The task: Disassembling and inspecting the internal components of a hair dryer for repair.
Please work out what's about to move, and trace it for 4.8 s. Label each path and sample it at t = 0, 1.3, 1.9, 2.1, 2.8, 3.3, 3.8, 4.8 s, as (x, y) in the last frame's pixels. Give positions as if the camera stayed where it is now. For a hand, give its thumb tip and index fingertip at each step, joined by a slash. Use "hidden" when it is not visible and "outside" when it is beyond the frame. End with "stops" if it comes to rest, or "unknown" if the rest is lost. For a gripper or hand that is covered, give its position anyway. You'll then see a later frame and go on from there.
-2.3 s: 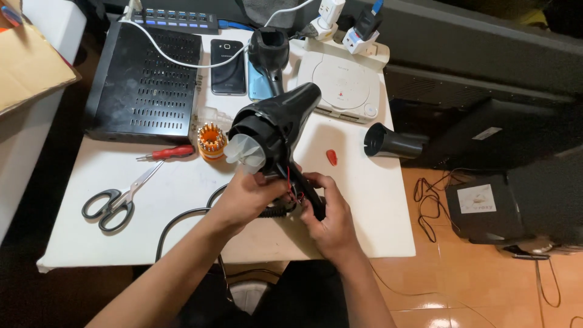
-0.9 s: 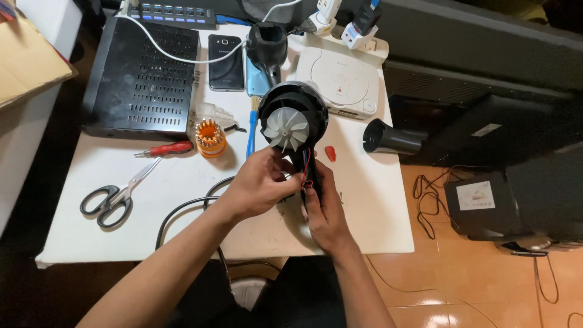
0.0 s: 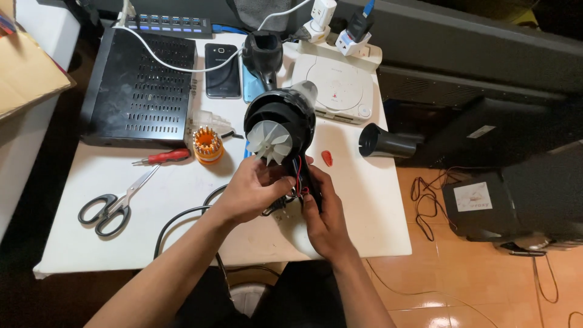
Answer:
opened black hair dryer with white fan: (281, 126) (276, 127) (273, 125) (273, 123) (296, 133) (304, 136) (302, 133) (312, 133)
left hand: (293, 180)/(301, 161) (295, 178)/(306, 169) (293, 175)/(299, 157) (289, 177)/(295, 152) (286, 183)/(284, 178) (300, 181)/(293, 178) (297, 184)/(288, 178) (305, 189)/(305, 175)
right hand: (311, 195)/(303, 166) (313, 189)/(325, 182) (307, 188)/(321, 180) (305, 188)/(316, 176) (279, 164)/(317, 132) (286, 156)/(331, 120) (283, 157)/(328, 127) (313, 161)/(355, 128)

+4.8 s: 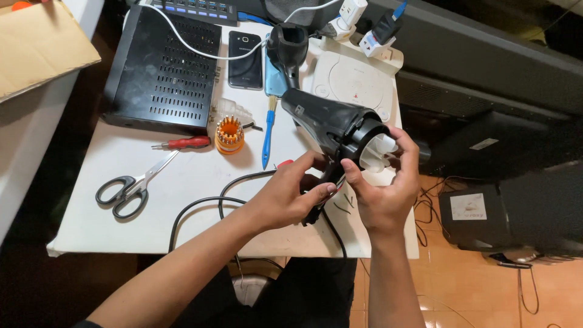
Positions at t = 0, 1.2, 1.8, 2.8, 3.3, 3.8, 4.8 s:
opened black hair dryer with white fan: (346, 132) (366, 148) (359, 143) (342, 131) (346, 136) (341, 132) (317, 137)
left hand: (333, 186)/(333, 173) (336, 193)/(341, 184) (332, 188)/(333, 183) (331, 180)/(341, 171) (328, 181)/(329, 166) (312, 164)/(301, 118) (321, 169)/(298, 117)
right hand: (347, 160)/(390, 130) (348, 167)/(406, 147) (340, 166)/(401, 141) (325, 176)/(379, 142) (323, 168)/(333, 156) (330, 165)/(337, 166) (317, 174)/(336, 158)

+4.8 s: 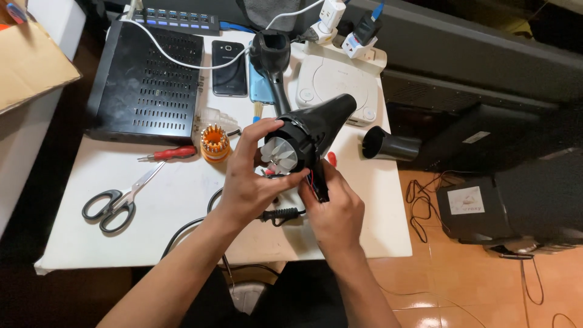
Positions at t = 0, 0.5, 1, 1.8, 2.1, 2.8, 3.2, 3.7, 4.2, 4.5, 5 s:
opened black hair dryer with white fan: (299, 139) (307, 141) (299, 147) (305, 145) (307, 145) (310, 146) (310, 148) (311, 147) (308, 147) stops
left hand: (303, 171)/(277, 122) (309, 189)/(288, 117) (274, 150)/(287, 117) (281, 148)/(289, 129) (311, 184)/(294, 126) (309, 183)/(298, 131) (311, 186)/(302, 135) (306, 177)/(299, 129) (304, 174)/(291, 126) stops
right hand: (302, 176)/(320, 160) (306, 176)/(321, 166) (299, 184)/(314, 174) (310, 175)/(324, 175) (313, 174)/(325, 172) (320, 180)/(318, 165) (317, 178)/(321, 174) (309, 176)/(325, 179) (317, 167)/(324, 175) (312, 172)/(323, 176) (306, 175)/(323, 181)

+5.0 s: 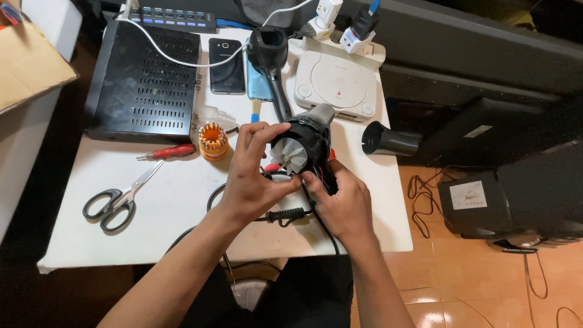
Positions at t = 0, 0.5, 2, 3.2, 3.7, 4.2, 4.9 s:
left hand: (302, 173)/(286, 122) (303, 172)/(287, 124) (298, 169)/(288, 122) (283, 147)/(289, 129) (304, 179)/(299, 125) (305, 183)/(300, 127) (300, 181)/(299, 126)
right hand: (302, 170)/(320, 176) (298, 171)/(320, 180) (300, 168)/(320, 176) (302, 175)/(322, 177) (309, 174)/(315, 180) (309, 173)/(312, 186) (300, 176)/(316, 180)

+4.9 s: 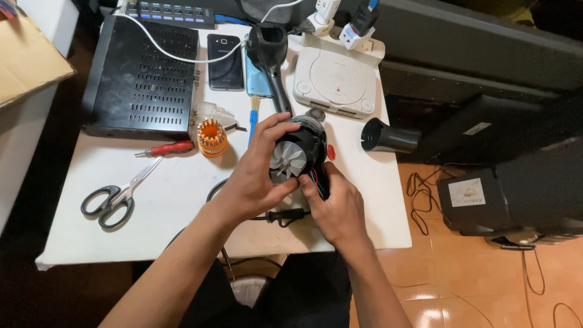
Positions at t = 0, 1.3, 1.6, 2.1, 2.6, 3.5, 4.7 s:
opened black hair dryer with white fan: (299, 149) (299, 136) (298, 135) (291, 140) (317, 131) (319, 131) (326, 141)
left hand: (300, 178)/(298, 123) (309, 170)/(285, 112) (307, 168)/(284, 111) (296, 166)/(275, 114) (311, 174)/(275, 114) (317, 185)/(316, 166) (315, 190)/(320, 191)
right hand: (299, 173)/(315, 178) (294, 181)/(312, 161) (291, 183)/(312, 159) (291, 187)/(310, 161) (317, 170)/(316, 169) (305, 194)/(328, 161) (310, 168)/(359, 127)

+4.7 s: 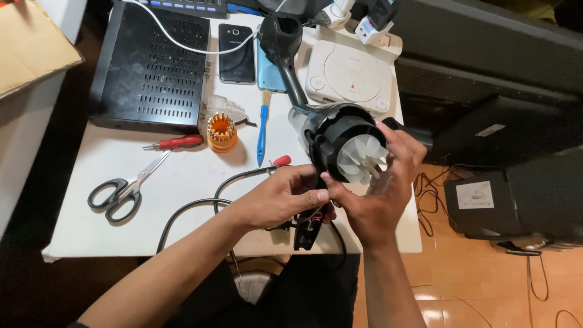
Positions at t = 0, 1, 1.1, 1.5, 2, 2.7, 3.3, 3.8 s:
opened black hair dryer with white fan: (343, 144) (348, 152) (346, 152) (344, 150) (332, 136) (332, 138) (320, 127) (335, 146)
left hand: (329, 195)/(333, 195) (321, 180)/(327, 204) (320, 180)/(327, 204) (319, 180)/(336, 203) (301, 164)/(337, 187) (305, 164)/(323, 194) (280, 158)/(311, 184) (328, 183)/(329, 109)
right hand: (325, 172)/(381, 131) (320, 184)/(393, 136) (317, 178)/(385, 133) (316, 179)/(377, 127) (358, 165)/(386, 116) (361, 160)/(381, 124) (383, 136)/(364, 125) (372, 130)/(344, 121)

